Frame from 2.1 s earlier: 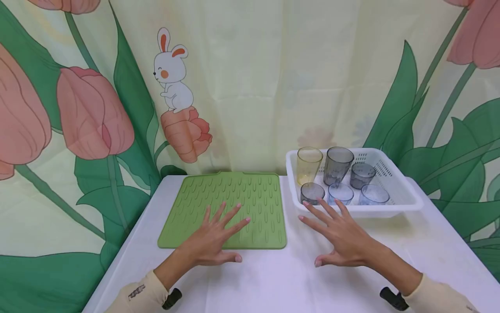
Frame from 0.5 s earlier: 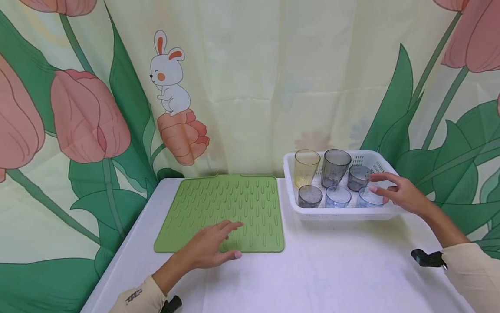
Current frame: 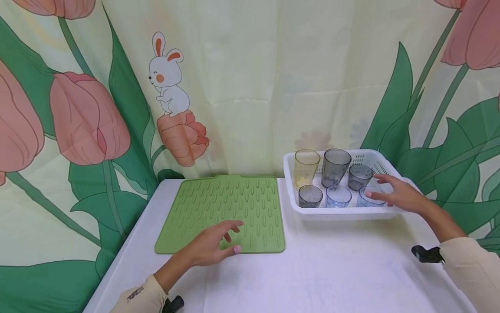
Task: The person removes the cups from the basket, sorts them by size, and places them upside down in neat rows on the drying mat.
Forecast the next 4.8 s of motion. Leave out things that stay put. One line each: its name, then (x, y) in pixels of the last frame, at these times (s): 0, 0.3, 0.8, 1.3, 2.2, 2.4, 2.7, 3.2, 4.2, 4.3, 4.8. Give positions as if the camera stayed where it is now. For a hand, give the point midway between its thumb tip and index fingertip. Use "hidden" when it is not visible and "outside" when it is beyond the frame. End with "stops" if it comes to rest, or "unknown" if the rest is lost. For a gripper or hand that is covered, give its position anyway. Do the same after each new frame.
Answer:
clear blue cup: (371, 198) (371, 198) (369, 196) (369, 196) (370, 188) (366, 186) (352, 189) (320, 207) (300, 218) stops
left hand: (246, 236) (248, 234) (258, 229) (273, 227) (290, 215) (293, 212) (299, 209) (304, 216) (300, 218) stops
right hand: (374, 186) (373, 189) (371, 195) (371, 196) (373, 184) (371, 183) (359, 187) (325, 205) (308, 221) (303, 226) (293, 228)

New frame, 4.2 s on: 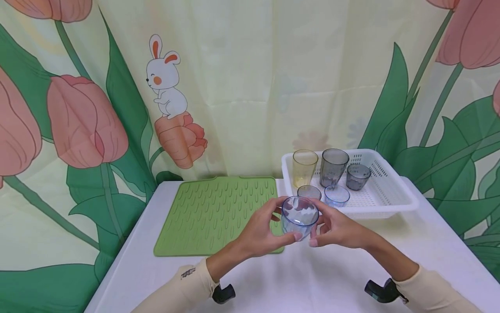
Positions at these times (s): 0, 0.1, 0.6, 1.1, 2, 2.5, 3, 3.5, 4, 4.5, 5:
clear blue cup: (299, 217) (299, 218) (296, 218) (292, 221) (290, 224) (277, 228) (264, 220) (247, 209) (229, 198) (211, 190) (197, 186)
left hand: (299, 218) (297, 216) (296, 218) (293, 219) (284, 228) (273, 234) (236, 244) (190, 242) (175, 247) stops
right hand: (307, 221) (302, 226) (292, 228) (302, 229) (302, 225) (290, 224) (271, 216) (251, 203) (231, 191) (213, 184) (200, 181)

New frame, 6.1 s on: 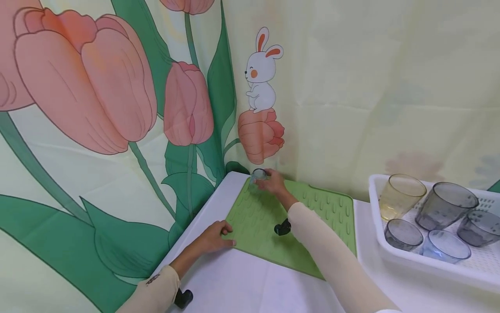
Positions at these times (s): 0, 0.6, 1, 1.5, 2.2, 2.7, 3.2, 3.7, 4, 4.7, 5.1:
left hand: (236, 239) (236, 239) (235, 239) (236, 240) (236, 240) (236, 240) (255, 239) (288, 243) (307, 242) (331, 236) (336, 236)
right hand: (261, 176) (261, 175) (261, 176) (265, 180) (265, 195) (268, 217) (288, 237) (328, 255) (362, 256) (437, 233) (458, 230)

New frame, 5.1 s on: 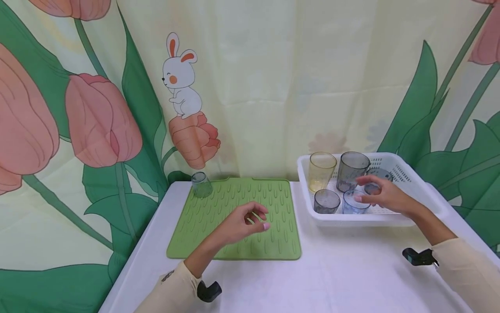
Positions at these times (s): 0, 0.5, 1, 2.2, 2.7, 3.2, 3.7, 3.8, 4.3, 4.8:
clear blue cup: (355, 203) (355, 203) (357, 202) (328, 208) (304, 226) (299, 231) (296, 233) (296, 233) (294, 232) (291, 229)
left hand: (271, 221) (275, 223) (278, 223) (295, 217) (300, 227) (301, 231) (298, 235) (297, 235) (296, 232) (288, 228)
right hand: (361, 190) (360, 202) (361, 202) (335, 207) (311, 226) (306, 231) (302, 237) (300, 241) (289, 243) (298, 240)

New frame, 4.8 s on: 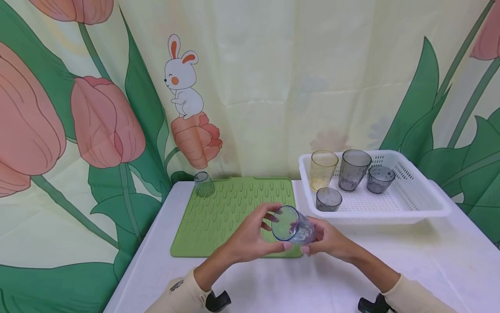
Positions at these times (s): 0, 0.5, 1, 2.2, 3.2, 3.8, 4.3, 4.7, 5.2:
clear blue cup: (293, 226) (292, 223) (285, 219) (258, 206) (233, 192) (228, 182) stops
left hand: (290, 226) (284, 225) (277, 224) (234, 231) (198, 243) stops
right hand: (300, 237) (304, 226) (297, 218) (268, 200) (237, 186) (230, 178) stops

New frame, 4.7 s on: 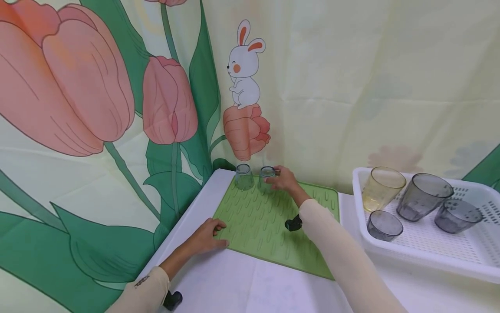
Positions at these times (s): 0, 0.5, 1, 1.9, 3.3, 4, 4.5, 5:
left hand: (229, 237) (230, 237) (230, 237) (231, 238) (265, 232) (301, 228) (328, 220) (350, 220)
right hand: (271, 174) (275, 173) (278, 175) (301, 198) (384, 227) (414, 221) (405, 226) (394, 227)

